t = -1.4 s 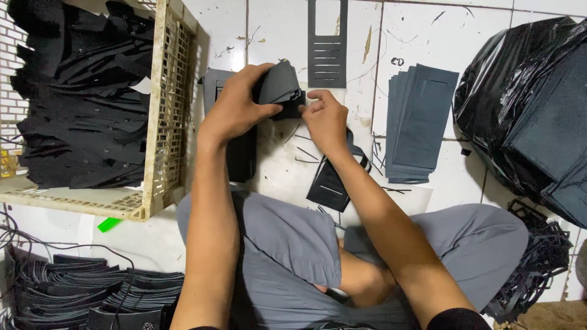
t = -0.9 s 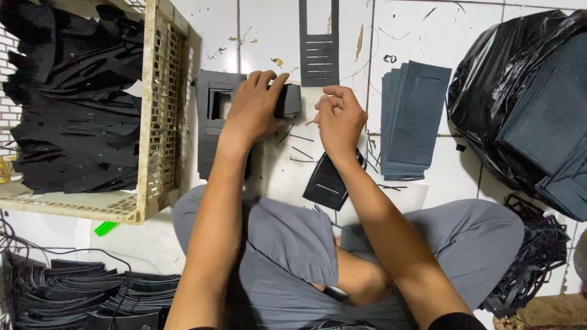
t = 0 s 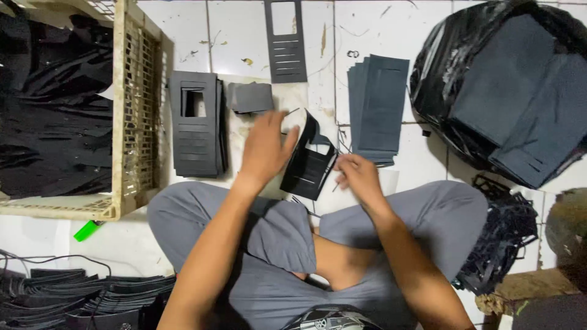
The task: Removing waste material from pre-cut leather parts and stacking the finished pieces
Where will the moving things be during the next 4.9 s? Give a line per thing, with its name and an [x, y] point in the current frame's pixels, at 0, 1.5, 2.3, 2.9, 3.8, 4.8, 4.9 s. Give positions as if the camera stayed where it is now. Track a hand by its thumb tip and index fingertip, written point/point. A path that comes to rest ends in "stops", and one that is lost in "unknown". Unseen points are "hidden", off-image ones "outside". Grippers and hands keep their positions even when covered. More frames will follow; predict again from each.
black leather panel with window and card slots: [309, 163] [321, 187] [321, 185] [332, 172] [318, 158] [318, 156] [308, 154]
thin black leather border strip: hidden hidden [331, 146] [354, 126] hidden [285, 181] [305, 203]
left hand: [297, 130]/[288, 114] [332, 167]/[333, 162] [319, 148]/[323, 160] [319, 141]/[321, 126] [301, 131]/[303, 119] [310, 146]/[313, 142] [300, 144]/[302, 142]
right hand: [338, 162]/[337, 159] [347, 148]/[340, 150] [324, 158]/[323, 157] [342, 148]/[342, 143] [332, 167]/[329, 162] [322, 199]/[320, 199] [337, 201]/[332, 200]

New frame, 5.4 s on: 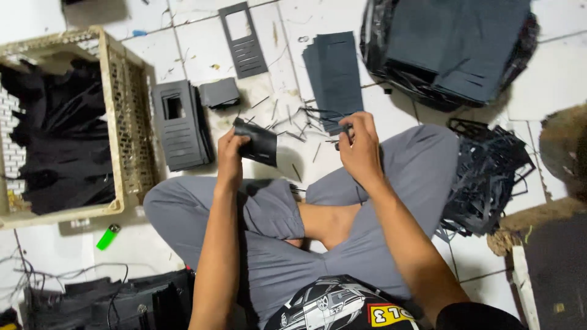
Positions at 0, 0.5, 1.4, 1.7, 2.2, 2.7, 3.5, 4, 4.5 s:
black leather panel with window and card slots: [257, 143] [354, 156] [407, 168] [363, 146] [270, 130] [276, 120] stops
thin black leather border strip: [326, 119] [502, 174] hidden hidden hidden hidden hidden hidden hidden
left hand: [246, 137]/[248, 136] [343, 157]/[344, 164] [391, 161]/[397, 164] [349, 148]/[355, 149] [267, 122]/[276, 126] [254, 118]/[264, 118] [269, 120]/[271, 113] [278, 121]/[277, 110] [256, 117]/[255, 108]
right hand: [342, 136]/[341, 126] [575, 195]/[575, 201] [472, 207]/[474, 206] [379, 147]/[376, 144] [270, 124]/[266, 108] [308, 111]/[303, 120] [280, 122]/[278, 115] [278, 127]/[283, 120] [323, 98]/[319, 100]

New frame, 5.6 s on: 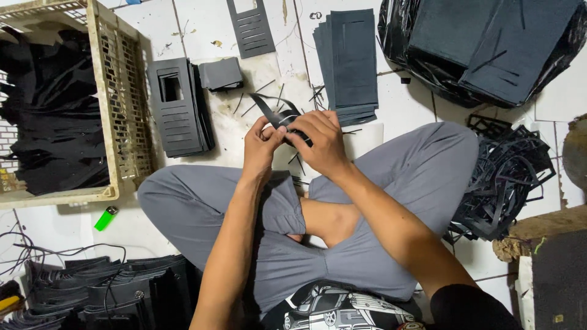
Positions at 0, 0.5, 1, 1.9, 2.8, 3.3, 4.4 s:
black leather panel with window and card slots: [285, 120] [289, 122] [264, 128] [281, 126] [288, 126] [288, 122] [285, 118]
left hand: [283, 129]/[278, 116] [286, 122]/[280, 119] [277, 124]/[278, 130] [270, 122]/[272, 118] [275, 124]/[285, 125] [286, 123]/[289, 128] [296, 127]/[293, 128]
right hand: [283, 132]/[288, 127] [312, 113]/[312, 119] [281, 141]/[281, 140] [312, 123]/[302, 121] [302, 130]/[301, 130] [298, 127]/[313, 121] [300, 126]/[303, 132]

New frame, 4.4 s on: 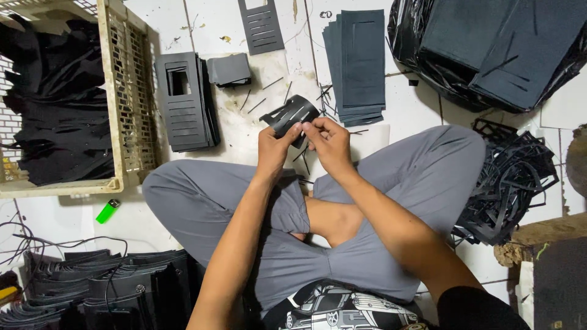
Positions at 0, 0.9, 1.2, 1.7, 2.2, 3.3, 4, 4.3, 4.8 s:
black leather panel with window and card slots: [291, 116] [289, 119] [290, 119] [285, 120] [291, 118] [308, 135] [306, 106] [225, 113] [171, 107]
left hand: [302, 125]/[299, 126] [285, 115]/[285, 116] [290, 120]/[287, 119] [289, 122]/[288, 126] [294, 121]/[294, 123] [292, 127]/[290, 132] [270, 141]/[273, 137] [177, 158]/[175, 151] [145, 161]/[133, 151]
right hand: [305, 125]/[308, 131] [309, 122]/[305, 133] [299, 133]/[301, 133] [300, 138]/[299, 139] [318, 127]/[309, 136] [349, 97]/[307, 113] [331, 92]/[328, 85] [242, 93]/[241, 80] [203, 87]/[202, 73]

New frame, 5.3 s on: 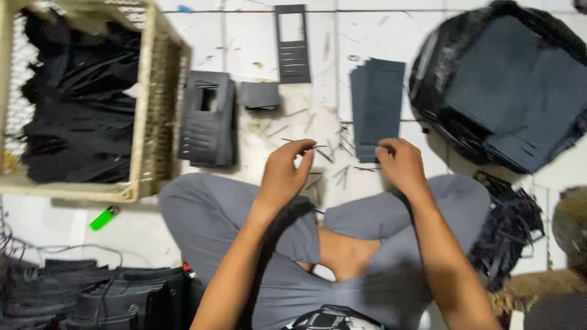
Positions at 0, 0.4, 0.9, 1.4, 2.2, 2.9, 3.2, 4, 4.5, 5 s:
black leather panel with window and card slots: [382, 102] [382, 102] [377, 100] [384, 100] [312, 154] [314, 158] [316, 166] [322, 149] [327, 154] [333, 181]
small dark leather rectangle: hidden hidden hidden hidden [340, 145] [341, 147] [314, 128] [264, 95] stops
left hand: [312, 154]/[314, 143] [362, 159]/[362, 136] [362, 161]/[363, 138] [354, 141]/[353, 128] [307, 143]/[308, 127] [307, 144]/[312, 135] [305, 146]/[310, 139] [305, 132]/[319, 126] [305, 129]/[313, 131] [333, 151]/[330, 144]
right hand: [379, 152]/[380, 146] [394, 146]/[397, 138] [393, 145]/[391, 139] [390, 133]/[394, 132] [352, 142]/[345, 156] [348, 156]/[342, 130] [320, 133]/[332, 105] [334, 142]/[337, 130] [338, 171]/[344, 134] [335, 157]/[332, 163]

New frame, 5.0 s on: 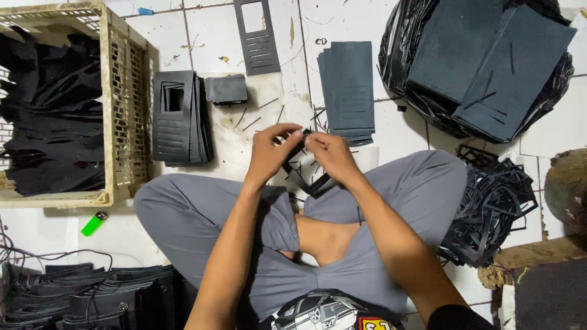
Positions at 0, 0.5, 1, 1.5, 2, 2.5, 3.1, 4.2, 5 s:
black leather panel with window and card slots: [310, 167] [317, 155] [316, 161] [319, 165] [326, 144] [270, 119] [272, 110] [309, 134] [301, 132]
thin black leather border strip: hidden [299, 114] [301, 114] [308, 112] [295, 120] [310, 141] [310, 170] stops
left hand: [302, 136]/[300, 129] [278, 117]/[290, 128] [292, 126]/[293, 129] [295, 129]/[298, 138] [301, 129]/[310, 129] [251, 113]/[250, 107] [260, 111]/[260, 107] [292, 124]/[300, 132] [283, 123]/[291, 130]
right hand: [308, 143]/[306, 149] [324, 125]/[321, 131] [312, 135]/[316, 147] [307, 140]/[306, 135] [352, 107]/[340, 131] [302, 167]/[308, 179] [309, 158]/[304, 163] [319, 127]/[320, 135] [323, 120]/[319, 127]

